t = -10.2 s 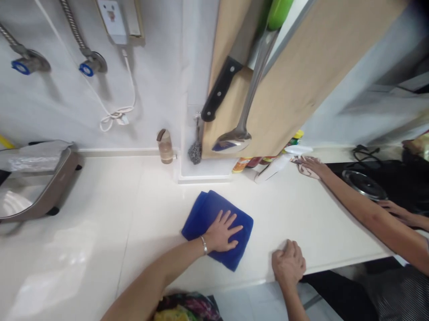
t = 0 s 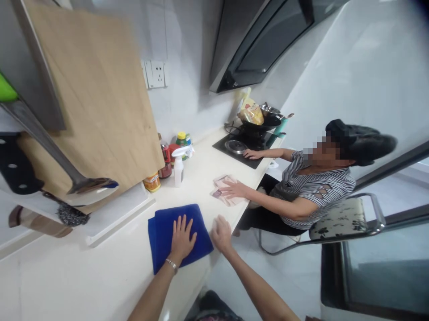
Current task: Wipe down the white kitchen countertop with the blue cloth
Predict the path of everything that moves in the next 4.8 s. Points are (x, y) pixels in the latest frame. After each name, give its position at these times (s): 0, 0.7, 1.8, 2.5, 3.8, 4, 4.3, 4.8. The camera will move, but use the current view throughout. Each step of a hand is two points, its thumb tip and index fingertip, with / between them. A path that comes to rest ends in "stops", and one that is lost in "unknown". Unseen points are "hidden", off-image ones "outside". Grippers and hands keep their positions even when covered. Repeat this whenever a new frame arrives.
blue cloth: (179, 236) (190, 246) (211, 190) (207, 179) (194, 246) (193, 247) (191, 251) (197, 250)
left hand: (193, 234)/(192, 220) (121, 276)/(121, 269) (135, 269)/(135, 270) (133, 271)/(135, 272) (185, 257)/(185, 241) (184, 262)/(181, 245) (183, 270)/(180, 252) (146, 318)/(153, 301)
right hand: (216, 230)/(214, 219) (186, 251)/(180, 235) (206, 192)/(204, 183) (202, 182)/(203, 174) (202, 246)/(195, 232) (201, 245)/(198, 229) (198, 248)/(195, 232) (191, 260)/(183, 247)

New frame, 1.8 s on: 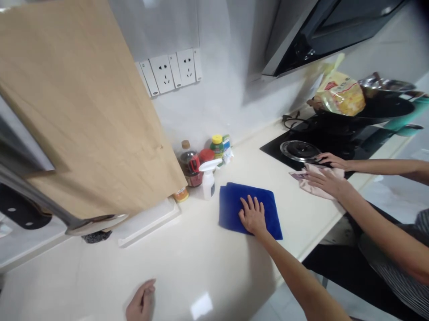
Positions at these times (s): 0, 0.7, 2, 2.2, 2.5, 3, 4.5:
blue cloth: (249, 210) (247, 194) (216, 286) (215, 286) (211, 290) (219, 290) (172, 320)
left hand: (151, 289)/(153, 284) (149, 289)/(153, 287) (204, 294)/(206, 274) (202, 300)/(201, 277) (199, 311)/(199, 287) outside outside
right hand: (242, 211)/(242, 199) (239, 196)/(241, 185) (226, 290)/(220, 269) (226, 286)/(223, 265) (222, 289)/(220, 266) (211, 300)/(204, 279) outside/(156, 313)

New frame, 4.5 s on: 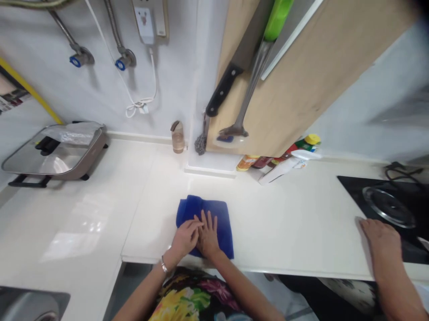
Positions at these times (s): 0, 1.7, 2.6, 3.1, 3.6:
blue cloth: (204, 226) (98, 242) (44, 250) (94, 243) (166, 231)
left hand: (196, 230)/(203, 225) (106, 238)/(96, 229) (52, 237)/(30, 247) (108, 235)/(90, 232) (178, 230)/(169, 215)
right hand: (195, 231)/(195, 216) (262, 251)/(259, 243) (259, 252)/(258, 244) unknown

